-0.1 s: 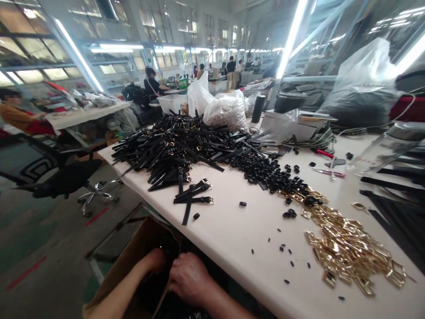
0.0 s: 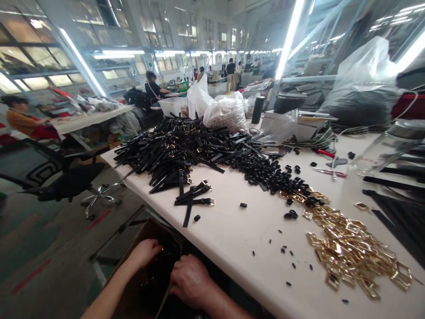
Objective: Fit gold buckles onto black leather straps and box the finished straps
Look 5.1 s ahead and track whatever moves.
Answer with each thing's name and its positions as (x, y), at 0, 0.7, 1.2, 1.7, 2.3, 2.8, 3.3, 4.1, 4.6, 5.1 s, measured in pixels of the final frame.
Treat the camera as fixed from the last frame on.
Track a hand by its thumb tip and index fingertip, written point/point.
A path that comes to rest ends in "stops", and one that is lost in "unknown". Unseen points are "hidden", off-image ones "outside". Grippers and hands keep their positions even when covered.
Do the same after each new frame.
bunch of black straps with gold buckles: (193, 195) (193, 195) (197, 192) (189, 186) (189, 184) (190, 183) (194, 183) (214, 177) (206, 176) (197, 180)
left hand: (163, 246)/(158, 256) (180, 185)/(180, 188) (189, 202)/(187, 193) (178, 194)/(178, 187) (177, 193)/(178, 180) (177, 193)/(179, 187) (180, 187)/(183, 183) (208, 164)/(204, 170) (205, 162)/(202, 166) (183, 177)/(182, 178)

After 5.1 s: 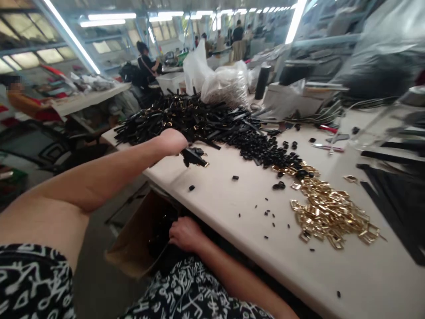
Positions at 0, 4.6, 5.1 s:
left hand: (178, 152)/(178, 153) (207, 173)/(205, 158) (204, 167)/(203, 164)

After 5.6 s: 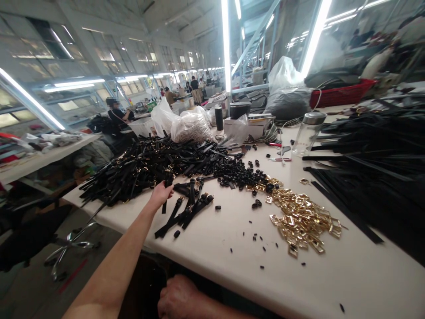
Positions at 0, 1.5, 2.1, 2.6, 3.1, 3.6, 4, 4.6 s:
bunch of black straps with gold buckles: (168, 182) hidden (186, 189) (166, 180) (170, 190) (178, 185) (186, 193) (168, 182)

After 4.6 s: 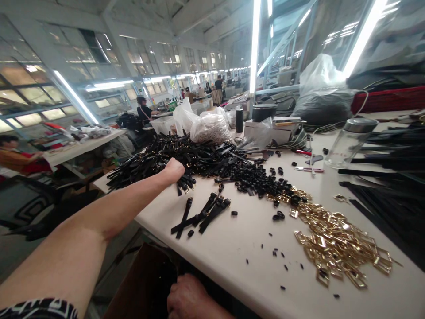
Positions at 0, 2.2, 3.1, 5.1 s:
left hand: (182, 175)/(178, 176) (176, 275)/(168, 289) (203, 201)/(200, 206) (157, 181)/(150, 164)

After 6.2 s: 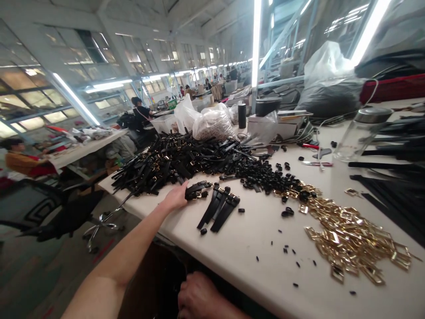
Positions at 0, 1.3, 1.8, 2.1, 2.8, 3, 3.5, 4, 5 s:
bunch of black straps with gold buckles: (220, 208) (220, 208) (220, 208) (220, 208) (220, 208) (220, 208) (220, 208) (220, 208) (218, 192)
small bunch of black buckled straps: (196, 191) hidden (191, 178) (197, 189) (200, 189) (201, 190) (205, 194) hidden hidden

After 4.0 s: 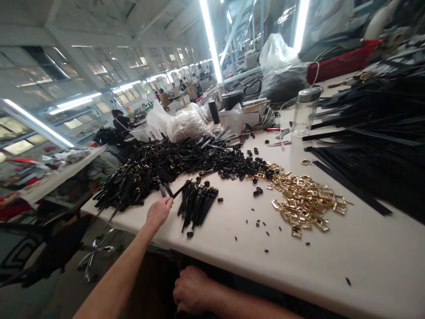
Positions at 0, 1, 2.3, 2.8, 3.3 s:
bunch of black straps with gold buckles: (197, 203) (198, 188) (201, 189) (204, 192) (181, 183)
left hand: (172, 199)/(172, 205) (194, 200)/(189, 184) (194, 200)/(192, 195) (196, 199)/(194, 195) (178, 177)/(180, 182)

